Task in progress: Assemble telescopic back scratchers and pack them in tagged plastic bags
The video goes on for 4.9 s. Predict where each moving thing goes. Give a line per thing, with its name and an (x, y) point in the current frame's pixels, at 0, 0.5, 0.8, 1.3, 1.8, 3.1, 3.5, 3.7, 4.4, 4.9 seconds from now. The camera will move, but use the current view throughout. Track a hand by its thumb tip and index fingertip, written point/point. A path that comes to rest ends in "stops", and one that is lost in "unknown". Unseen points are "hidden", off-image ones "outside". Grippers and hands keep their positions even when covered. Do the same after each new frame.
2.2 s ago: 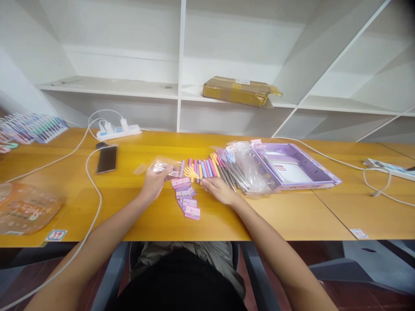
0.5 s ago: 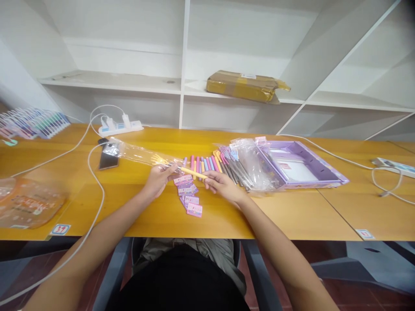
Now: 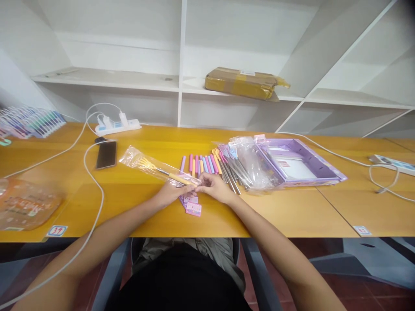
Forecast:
yellow back scratcher: (165, 173) (162, 163) (175, 167) (175, 167) (182, 173) (186, 226) (182, 222) (182, 221) (181, 234) (181, 239)
clear plastic bag: (158, 169) (160, 162) (171, 162) (171, 162) (178, 168) (185, 228) (182, 227) (182, 226) (180, 233) (181, 236)
pink and purple tag card: (193, 209) (193, 209) (193, 209) (193, 209) (193, 209) (193, 209) (193, 209) (191, 201) (201, 175) (195, 176)
left hand: (195, 188)/(194, 182) (188, 175)/(187, 177) (195, 188)/(192, 185) (196, 192)/(195, 187) (198, 196)/(197, 196) (188, 178)/(188, 175) (183, 174)/(182, 173) (182, 173)/(181, 173) (184, 173)/(182, 179) (190, 177)/(188, 178)
right hand: (194, 189)/(202, 184) (201, 183)/(200, 186) (197, 187)/(197, 188) (195, 186)/(197, 179) (196, 189)/(203, 194) (197, 188)/(199, 189) (196, 214)/(198, 200) (195, 205)/(198, 197) (203, 177)/(207, 179) (199, 181)/(197, 173)

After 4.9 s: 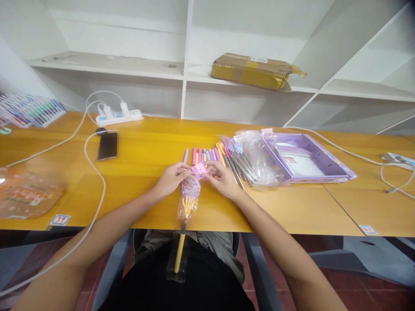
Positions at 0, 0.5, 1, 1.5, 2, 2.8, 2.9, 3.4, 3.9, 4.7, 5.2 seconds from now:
pink and purple tag card: (199, 170) (198, 172) (198, 174) (198, 173) (196, 177) (194, 182) (194, 182) (194, 185) (195, 185) (197, 186) (198, 188)
left hand: (194, 171)/(191, 171) (191, 169)/(190, 168) (191, 170)/(192, 169) (193, 170)/(192, 169) (191, 171)/(193, 169) (190, 168)/(191, 169) (191, 168)/(191, 168) (192, 169)/(192, 169) (198, 187)/(197, 180) (198, 189)/(197, 181) (195, 193)/(197, 184)
right hand: (202, 175)/(201, 166) (203, 175)/(201, 168) (204, 174)/(200, 169) (205, 173)/(202, 169) (201, 178)/(198, 173) (205, 179)/(197, 176) (204, 180)/(196, 177) (203, 177)/(200, 173) (202, 184)/(199, 185) (196, 190)/(206, 192) (201, 193)/(204, 195)

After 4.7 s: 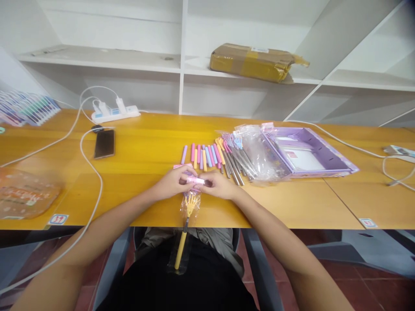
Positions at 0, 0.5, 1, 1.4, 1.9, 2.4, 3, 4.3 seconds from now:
yellow back scratcher: (185, 230) (185, 230) (186, 228) (204, 184) (302, 129) (281, 149) (285, 150) (285, 150)
clear plastic bag: (185, 226) (186, 227) (187, 225) (200, 180) (302, 125) (279, 147) (283, 148) (283, 148)
pink and purple tag card: (195, 183) (196, 185) (196, 181) (169, 149) (298, 93) (268, 126) stops
purple handle grip: (184, 154) (184, 154) (184, 154) (184, 154) (184, 154) (184, 154) (184, 154) (177, 162)
left hand: (197, 186)/(196, 178) (193, 190)/(196, 181) (196, 198)/(198, 184) (185, 161)/(178, 156) (187, 164)/(185, 160) (187, 164)/(188, 163) (182, 161)/(187, 155) (174, 167)/(175, 160)
right hand: (194, 187)/(205, 189) (200, 190)/(202, 192) (201, 186)/(205, 187) (201, 190)/(201, 186) (295, 139)/(295, 132) (291, 147)/(290, 143) (254, 146)/(250, 143) (240, 155)/(243, 157)

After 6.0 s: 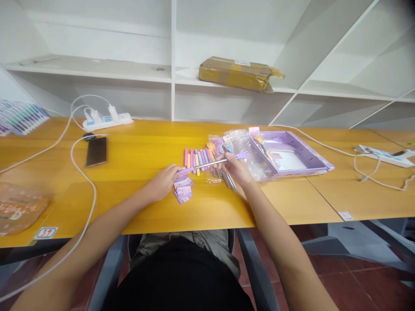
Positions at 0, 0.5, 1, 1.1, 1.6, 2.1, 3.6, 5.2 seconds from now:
purple handle grip: (184, 172) (186, 175) (187, 176) (187, 176) (188, 177) (189, 178) (190, 181) (123, 190)
telescopic rod with purple claw: (219, 162) (218, 164) (219, 165) (219, 165) (218, 166) (217, 167) (212, 172) (214, 199)
left hand: (179, 173)/(184, 173) (180, 179)/(185, 175) (180, 180)/(189, 175) (181, 180)/(189, 175) (181, 181)/(190, 176) (182, 182)/(190, 177) (186, 185)/(192, 187) unknown
right hand: (225, 153)/(219, 162) (224, 156)/(216, 166) (226, 156)/(216, 168) (225, 157)/(216, 169) (220, 160)/(213, 172) (219, 162)/(211, 173) (206, 171)/(200, 184) (308, 213)/(296, 201)

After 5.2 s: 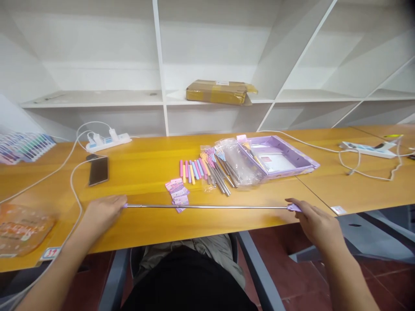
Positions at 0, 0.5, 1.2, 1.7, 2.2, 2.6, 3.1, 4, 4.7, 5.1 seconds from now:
purple handle grip: (124, 206) (128, 209) (146, 210) (173, 212) (173, 215) (175, 211) (126, 211) (149, 207) (175, 209) (174, 208)
telescopic rod with purple claw: (213, 207) (218, 213) (216, 199) (195, 207) (196, 208) (198, 207) (215, 205) (214, 196) (196, 203) (195, 202)
right hand: (300, 211)/(288, 201) (301, 214)/(296, 203) (276, 198)/(271, 189) (211, 207)/(208, 201) (211, 208)/(206, 204) (215, 208)/(211, 205) (297, 203)/(291, 202) (264, 195)/(262, 193) (211, 204)/(211, 207) (212, 204)/(212, 206)

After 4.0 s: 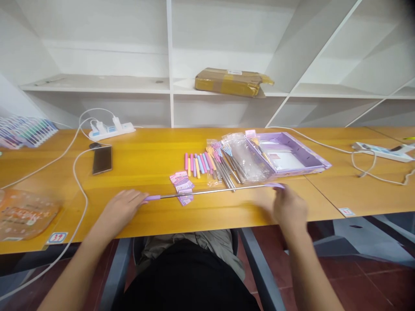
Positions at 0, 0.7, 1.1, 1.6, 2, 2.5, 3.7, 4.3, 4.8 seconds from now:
purple handle grip: (152, 198) (179, 201) (178, 200) (118, 197) (129, 202) (133, 202) (176, 169) (173, 174) (182, 167)
telescopic rod with purple claw: (219, 190) (200, 196) (199, 196) (219, 189) (220, 195) (219, 195) (185, 151) (181, 153) (198, 156)
clear plastic bag: hidden hidden hidden hidden hidden hidden (247, 151) (171, 144) (165, 144)
left hand: (148, 202)/(150, 199) (175, 205)/(175, 204) (174, 204)/(174, 203) (118, 199)/(123, 196) (123, 206)/(125, 204) (128, 207)/(132, 203) (180, 173)/(177, 166) (181, 174)/(185, 176) (183, 175)/(182, 178)
right hand: (271, 192)/(268, 190) (216, 198)/(215, 201) (216, 198)/(216, 201) unknown

